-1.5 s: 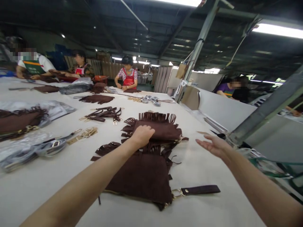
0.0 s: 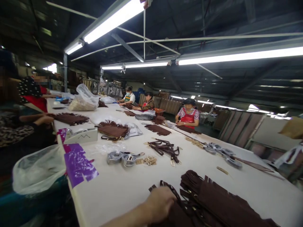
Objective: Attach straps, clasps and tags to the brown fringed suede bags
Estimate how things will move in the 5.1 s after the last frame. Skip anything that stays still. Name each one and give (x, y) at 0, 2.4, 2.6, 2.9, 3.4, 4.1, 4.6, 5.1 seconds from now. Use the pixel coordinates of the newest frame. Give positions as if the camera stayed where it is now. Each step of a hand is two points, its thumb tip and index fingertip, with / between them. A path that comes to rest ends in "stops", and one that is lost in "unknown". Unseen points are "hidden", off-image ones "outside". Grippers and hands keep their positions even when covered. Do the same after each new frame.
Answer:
brown fringed suede bag with wrist strap: (168, 211) outside outside outside outside outside outside outside

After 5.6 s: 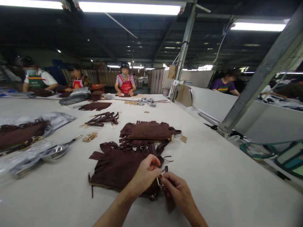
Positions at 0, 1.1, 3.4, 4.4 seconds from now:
brown fringed suede bag with wrist strap: (123, 168) (121, 170) (90, 149) (63, 145)
brown cardboard tag with string: (169, 201) hidden hidden (107, 111)
left hand: (160, 175)/(160, 167) (152, 178)/(153, 177) (112, 102)/(107, 110) (76, 89)/(76, 98)
right hand: (161, 178)/(162, 185) (176, 188)/(166, 180) (139, 162)/(132, 153) unknown

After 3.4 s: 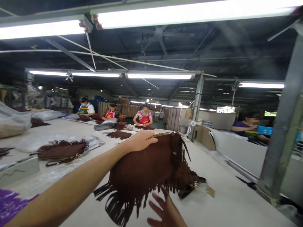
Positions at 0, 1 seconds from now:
brown fringed suede bag with wrist strap: (144, 167) (123, 161)
left hand: (157, 139)/(153, 144) (139, 129)/(136, 133)

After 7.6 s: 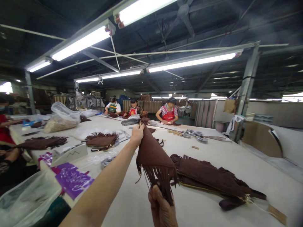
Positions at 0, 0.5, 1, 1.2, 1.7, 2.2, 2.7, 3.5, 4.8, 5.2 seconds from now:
brown fringed suede bag with wrist strap: (154, 158) (137, 153) (144, 164) (142, 166) (140, 166) (132, 154) (136, 161) (132, 157) (127, 165) (121, 159)
left hand: (145, 125)/(145, 128) (147, 126)/(146, 128) (158, 132)/(157, 135) (158, 135)/(157, 137) (147, 136)/(146, 139) (143, 124)/(144, 125) (145, 130)/(147, 132) (140, 128)/(142, 128) (133, 135)/(135, 135) (128, 132)/(133, 133)

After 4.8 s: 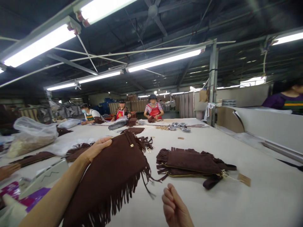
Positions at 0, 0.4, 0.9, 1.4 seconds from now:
brown fringed suede bag with wrist strap: (109, 175) (99, 171) (100, 189) (81, 189)
left hand: (112, 142)/(116, 141) (104, 140)/(112, 139) (110, 159)/(115, 162) (99, 160)/(102, 166)
right hand: (173, 191)/(172, 190) (163, 172)/(150, 169) (164, 194)/(161, 204) (182, 196)/(168, 181)

